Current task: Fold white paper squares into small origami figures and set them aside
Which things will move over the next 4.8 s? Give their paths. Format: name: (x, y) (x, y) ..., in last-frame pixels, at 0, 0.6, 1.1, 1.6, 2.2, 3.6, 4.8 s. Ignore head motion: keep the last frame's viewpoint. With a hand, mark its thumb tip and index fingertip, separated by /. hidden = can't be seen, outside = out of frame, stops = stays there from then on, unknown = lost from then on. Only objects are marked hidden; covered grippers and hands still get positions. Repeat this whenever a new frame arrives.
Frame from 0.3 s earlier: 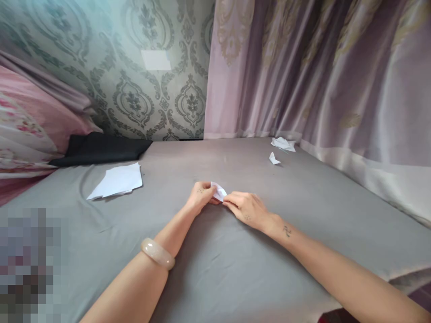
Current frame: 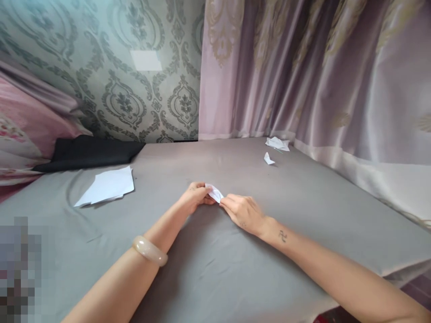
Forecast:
small white origami figure: (215, 193) (215, 192) (220, 189) (221, 189) (219, 190) (256, 158) (256, 157)
left hand: (216, 190)/(215, 192) (211, 189)/(213, 188) (220, 192)/(222, 189) (219, 193)/(223, 186) (219, 198)/(222, 189) (215, 186)/(215, 188) (218, 184)/(215, 187)
right hand: (223, 204)/(224, 208) (225, 203)/(223, 206) (230, 199)/(225, 197) (230, 202)/(223, 200) (228, 203)/(225, 206) (260, 164)/(258, 161) (259, 164)/(258, 161)

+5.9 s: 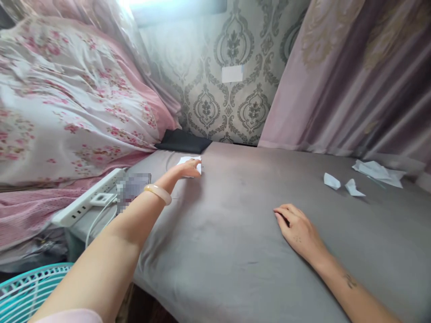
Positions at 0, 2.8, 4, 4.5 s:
white paper square: (191, 165) hidden (269, 209) (270, 202)
right hand: (278, 214)/(272, 213) (279, 215)/(272, 213) (292, 225)/(273, 214) (284, 215)/(278, 216)

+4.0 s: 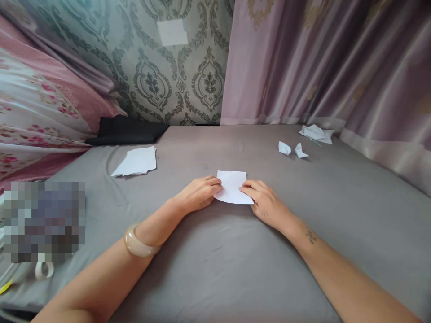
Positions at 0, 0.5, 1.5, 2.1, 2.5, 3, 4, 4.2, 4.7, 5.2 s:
left hand: (212, 192)/(223, 194) (222, 185)/(217, 192) (219, 181)/(215, 190) (220, 181)/(215, 189) (220, 182)/(214, 187) (226, 183)/(230, 184) (212, 185)/(226, 181) (219, 182)/(227, 182) (222, 187)/(228, 189) (222, 183)/(229, 185)
right hand: (254, 198)/(237, 191) (246, 190)/(241, 192) (245, 182)/(251, 193) (245, 182)/(251, 193) (246, 183)/(251, 190) (237, 190)/(231, 189) (245, 193)/(245, 200) (248, 178)/(250, 188) (242, 185)/(241, 178) (244, 182)/(243, 172)

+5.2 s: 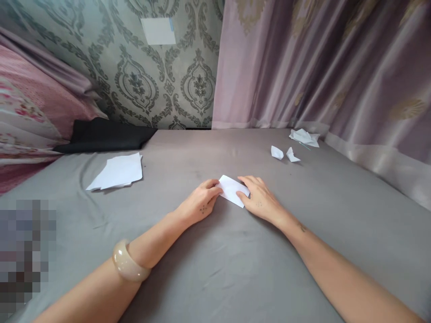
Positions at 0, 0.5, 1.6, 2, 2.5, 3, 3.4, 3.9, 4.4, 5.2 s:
left hand: (217, 192)/(224, 194) (217, 196)/(228, 192) (220, 195)/(237, 192) (220, 201)/(229, 198) (227, 200)/(222, 206) (224, 200)/(222, 203) (219, 200)/(220, 203) (221, 194)/(219, 204) (221, 190)/(216, 202) (219, 188)/(214, 202)
right hand: (239, 190)/(237, 178) (242, 195)/(244, 204) (245, 193)/(230, 188) (246, 202)/(230, 198) (243, 201)/(236, 206) (241, 196)/(238, 202) (251, 201)/(236, 201) (239, 192)/(241, 205) (237, 188)/(241, 200) (237, 188)/(244, 199)

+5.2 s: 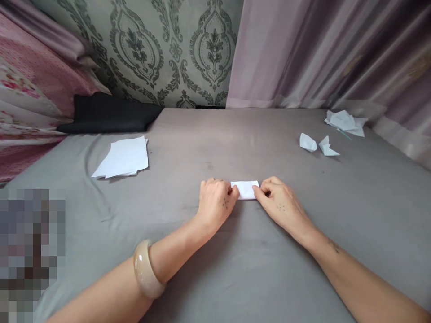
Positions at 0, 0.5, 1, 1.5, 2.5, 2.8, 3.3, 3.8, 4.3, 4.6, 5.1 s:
white paper square: (245, 190) (244, 191) (244, 190) (244, 191) (246, 192) (246, 192) (248, 191) (243, 193) (246, 192) (248, 192) (249, 183)
left hand: (234, 187)/(228, 202) (234, 186)/(227, 201) (233, 186)/(227, 201) (232, 187)/(227, 199) (232, 197)/(240, 194) (231, 198)/(240, 195) (239, 196)/(238, 195) (233, 198)/(239, 194) (236, 198)/(233, 194) (236, 195)/(240, 197) (240, 206)/(251, 207)
right hand: (256, 187)/(263, 202) (256, 187)/(262, 201) (255, 187)/(264, 201) (255, 187)/(264, 200) (239, 218)/(238, 196) (237, 220)/(238, 196) (256, 207)/(259, 200) (250, 205)/(247, 189) (257, 197)/(258, 192) (261, 194)/(259, 178) (257, 195)/(248, 194)

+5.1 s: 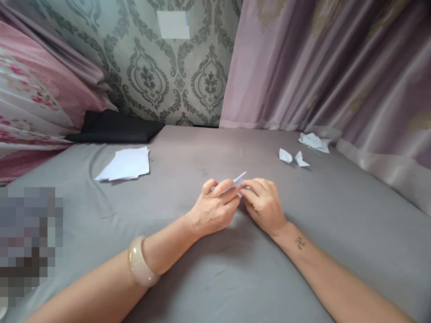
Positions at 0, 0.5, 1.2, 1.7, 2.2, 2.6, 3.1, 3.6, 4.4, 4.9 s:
white paper square: (238, 182) (229, 187) (226, 185) stops
left hand: (230, 200)/(240, 203) (221, 201)/(225, 200) (220, 194)/(223, 198) (221, 192)/(222, 198) (221, 193)/(222, 199) (221, 192)/(220, 199) (221, 194)/(234, 192) (221, 193)/(233, 192) (221, 188)/(218, 183) (214, 190)/(213, 185)
right hand: (244, 192)/(237, 193) (242, 201)/(235, 197) (240, 191)/(238, 197) (240, 191)/(241, 197) (240, 191)/(242, 196) (240, 191)/(242, 197) (239, 192)/(243, 198) (239, 196)/(232, 192) (235, 205)/(236, 197) (237, 199)/(230, 195)

